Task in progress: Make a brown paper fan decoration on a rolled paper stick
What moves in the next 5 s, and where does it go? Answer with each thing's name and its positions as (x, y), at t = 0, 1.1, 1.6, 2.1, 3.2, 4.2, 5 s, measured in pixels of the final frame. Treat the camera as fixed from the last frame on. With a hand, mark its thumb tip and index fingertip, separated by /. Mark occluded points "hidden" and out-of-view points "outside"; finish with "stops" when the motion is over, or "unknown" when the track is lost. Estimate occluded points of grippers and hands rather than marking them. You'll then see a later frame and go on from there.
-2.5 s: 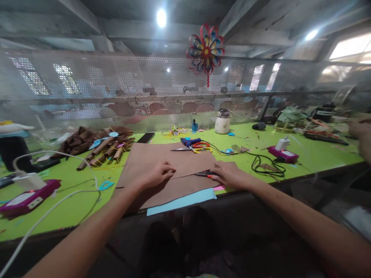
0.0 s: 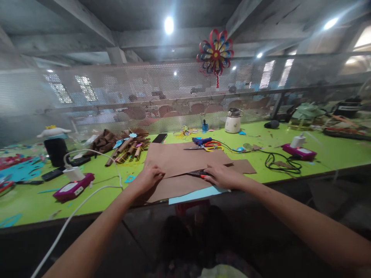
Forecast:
red and black scissors: (201, 175) (198, 175) (195, 175) (192, 177) (189, 179) (195, 182) (183, 184)
left hand: (163, 175)/(165, 176) (169, 174)/(173, 172) (170, 175)/(172, 176) (170, 175)/(172, 176) (167, 175)/(170, 179) (159, 183)/(163, 183) (158, 183)/(163, 183)
right hand: (204, 178)/(204, 176) (202, 178)/(205, 176) (199, 180)/(199, 176) (196, 180)/(198, 178) (192, 182)/(195, 182) (200, 185)/(199, 182) (186, 189)/(187, 186)

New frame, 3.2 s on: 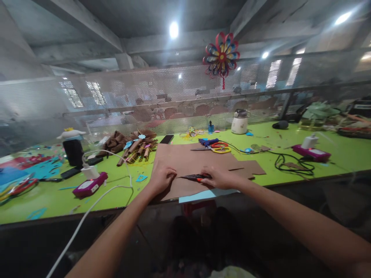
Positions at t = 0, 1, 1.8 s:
red and black scissors: (198, 178) (204, 180) (191, 183)
left hand: (176, 173)/(178, 178) (168, 181)/(172, 182) (167, 181)/(172, 181)
right hand: (201, 181)/(203, 181) (208, 184)/(207, 181) (195, 187)/(195, 185)

